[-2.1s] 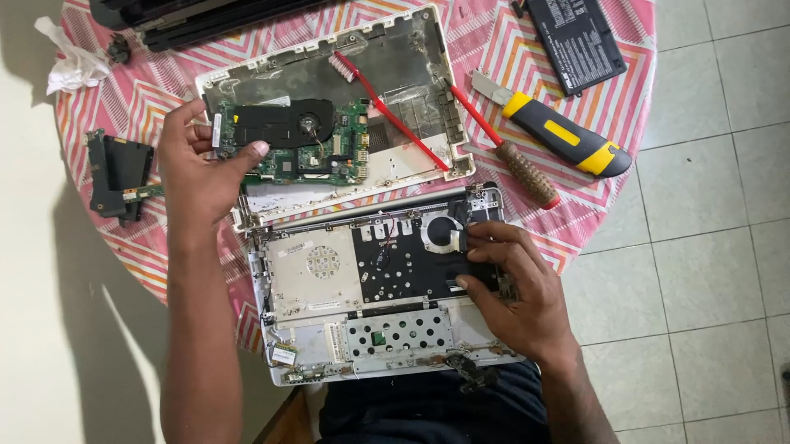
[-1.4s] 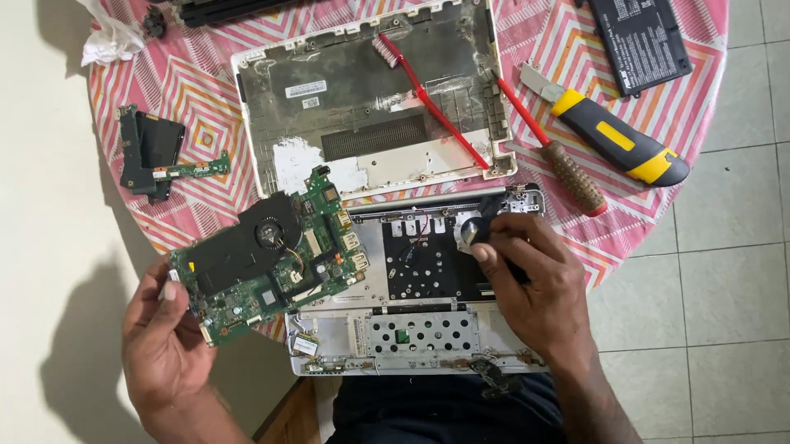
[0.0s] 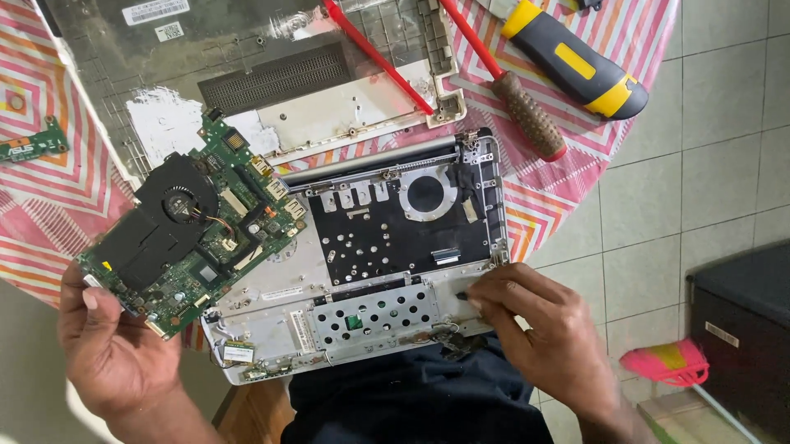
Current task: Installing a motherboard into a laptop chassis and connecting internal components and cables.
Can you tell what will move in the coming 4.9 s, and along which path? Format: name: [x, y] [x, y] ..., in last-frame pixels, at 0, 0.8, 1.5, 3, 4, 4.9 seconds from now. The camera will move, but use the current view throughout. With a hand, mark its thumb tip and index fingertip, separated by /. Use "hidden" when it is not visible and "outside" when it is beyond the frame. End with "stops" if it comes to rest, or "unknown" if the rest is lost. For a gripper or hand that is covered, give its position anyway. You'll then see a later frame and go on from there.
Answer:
green motherboard with black fan: [197, 232] [203, 228] [204, 229] [284, 250] [293, 245] [297, 245]
black laptop speaker module: [459, 343] [459, 343] [459, 343] [495, 327] [494, 302] [488, 299]
left hand: [99, 293]/[79, 266] [108, 291]/[85, 266] [110, 292]/[85, 267] [187, 303]/[161, 264] [200, 297]/[177, 268] [206, 297]/[184, 260]
right hand: [478, 298]/[470, 294] [476, 288]/[477, 292] [466, 295]/[472, 284] [525, 334]/[531, 318] [514, 297]/[532, 277] [499, 288]/[512, 274]

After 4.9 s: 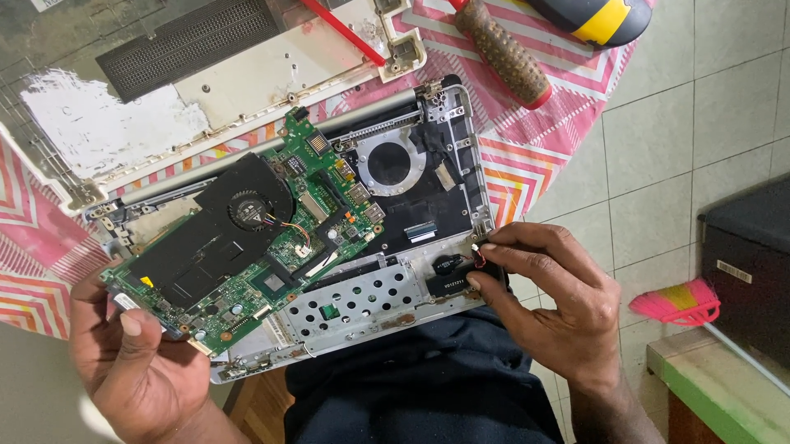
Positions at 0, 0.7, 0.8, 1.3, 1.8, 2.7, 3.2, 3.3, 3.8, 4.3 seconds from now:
green motherboard with black fan: [247, 239] [253, 234] [254, 232] [264, 231] [273, 228] stops
black laptop speaker module: [459, 282] [462, 283] [461, 282] [463, 281] [463, 279] [467, 279] [475, 275] stops
left hand: [141, 312]/[115, 273] [159, 307]/[104, 270] [166, 307]/[104, 269] [210, 311]/[152, 273] [243, 312]/[190, 278] [440, 311]/[439, 284] [442, 305]/[443, 283] [445, 304]/[446, 282] [450, 307]/[457, 284] [444, 306]/[451, 280]
right hand: [471, 269]/[483, 253] [492, 295]/[489, 254] [486, 302]/[484, 249] [479, 301]/[496, 242] [480, 299]/[489, 237] [491, 297]/[494, 232] [495, 288]/[504, 229] [496, 286]/[505, 229] [500, 285]/[507, 241] [486, 283]/[501, 230]

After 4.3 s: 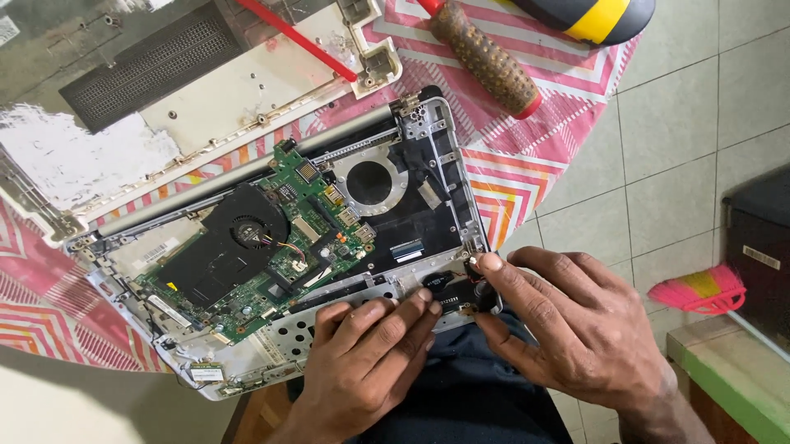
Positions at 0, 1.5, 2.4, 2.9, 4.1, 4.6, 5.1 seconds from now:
green motherboard with black fan: [253, 255] [253, 255] [253, 255] [253, 255] [257, 264] [302, 291] [333, 281]
left hand: [432, 332]/[438, 305] [436, 336]/[417, 329] [444, 327]/[450, 301] [442, 328]/[445, 306] [258, 324]/[153, 269] [297, 358]/[220, 299] [319, 347]/[259, 281]
right hand: [475, 310]/[486, 259] [479, 317]/[485, 265] [523, 267]/[494, 253] [505, 304]/[481, 262] [510, 280]/[507, 269] [416, 234]/[433, 179] [450, 206]/[442, 196]

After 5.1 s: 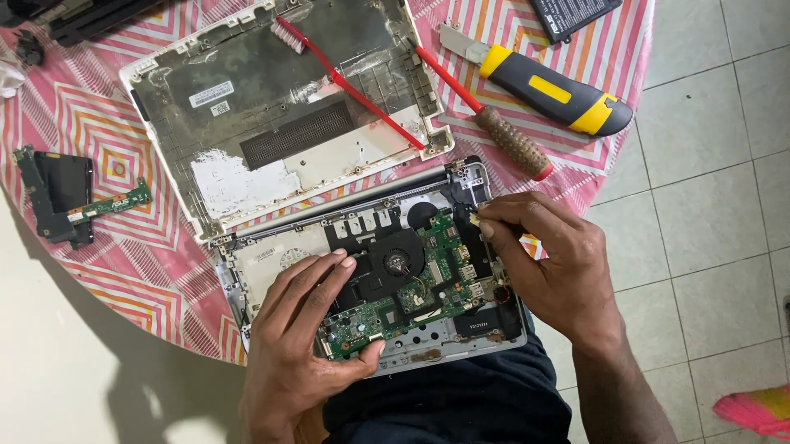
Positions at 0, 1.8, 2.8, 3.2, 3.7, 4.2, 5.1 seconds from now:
green motherboard with black fan: [393, 286] hidden [336, 305] [390, 300] [397, 276] [402, 267] [420, 258]
black display cable with gold connector: [476, 220] [468, 225] [469, 227] [478, 220] [483, 216] [494, 209] [501, 198]
right hand: [485, 224]/[480, 216] [479, 229]/[480, 218] [480, 231]/[482, 223] [489, 221]/[490, 215] [493, 215]/[493, 206] [508, 209]/[510, 198] [517, 191]/[519, 182]

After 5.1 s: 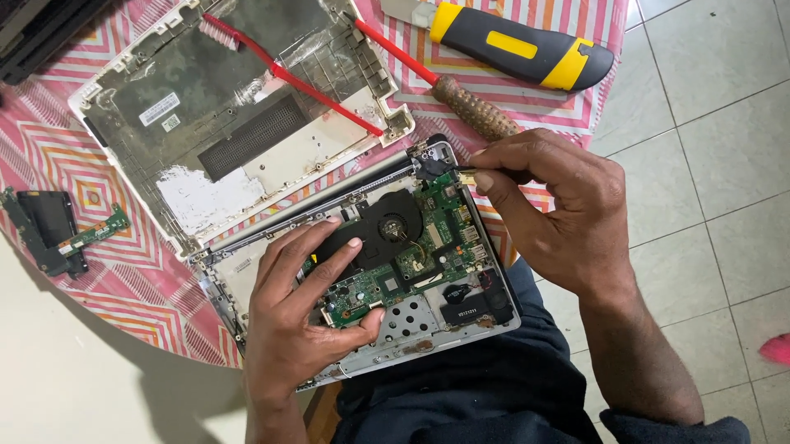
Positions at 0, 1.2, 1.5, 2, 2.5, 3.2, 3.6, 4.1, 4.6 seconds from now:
green motherboard with black fan: [393, 253] [398, 252] [397, 250] [400, 254] [397, 250] [390, 241] [390, 237] stops
left hand: [377, 300]/[359, 242] [377, 296]/[362, 242] [374, 295]/[363, 243] [382, 299]/[368, 246] [386, 297]/[363, 245] [383, 288]/[352, 235] [379, 280]/[354, 229] stops
right hand: [474, 174]/[474, 164] [471, 169]/[475, 166] [471, 168]/[473, 168] [475, 172]/[476, 170] [482, 169]/[481, 170] [472, 167]/[478, 157] [465, 162]/[472, 157] [473, 153]/[472, 154] [462, 160]/[471, 160]

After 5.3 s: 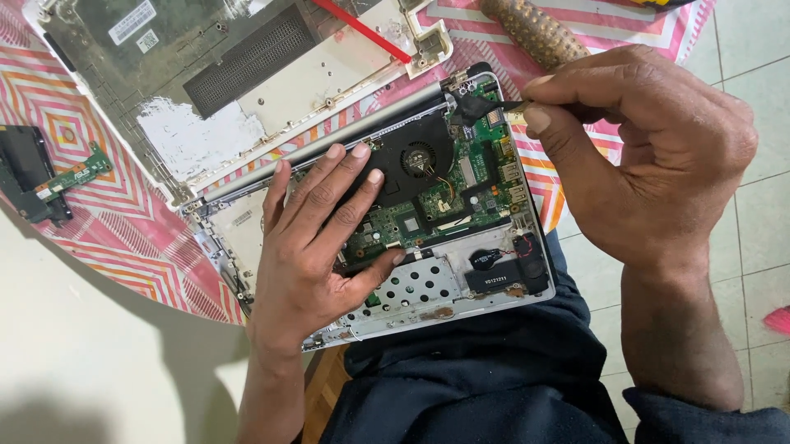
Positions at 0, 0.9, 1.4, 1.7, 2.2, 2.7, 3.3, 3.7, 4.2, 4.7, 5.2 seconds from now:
black display cable with gold connector: [516, 116] [514, 135] [502, 145] [503, 145] [503, 131] [478, 162] [474, 161] [470, 162] [464, 171] stops
left hand: [410, 246]/[380, 174] [453, 225]/[443, 156] [450, 227]/[438, 160] [456, 224]/[428, 146] [463, 228]/[420, 140] [462, 228]/[423, 141] [457, 228]/[438, 154] [461, 229]/[461, 155] [459, 230]/[452, 152] [470, 231]/[472, 140] [471, 222]/[472, 137]
right hand: [525, 93]/[539, 91] [522, 118]/[537, 117] [513, 140]/[523, 143] [518, 135]/[525, 135] [521, 109]/[543, 118] [496, 165]/[496, 162] [486, 158]/[491, 164] [491, 156]/[490, 165] [486, 169]/[508, 142] [485, 170]/[504, 141] [488, 167]/[511, 134]

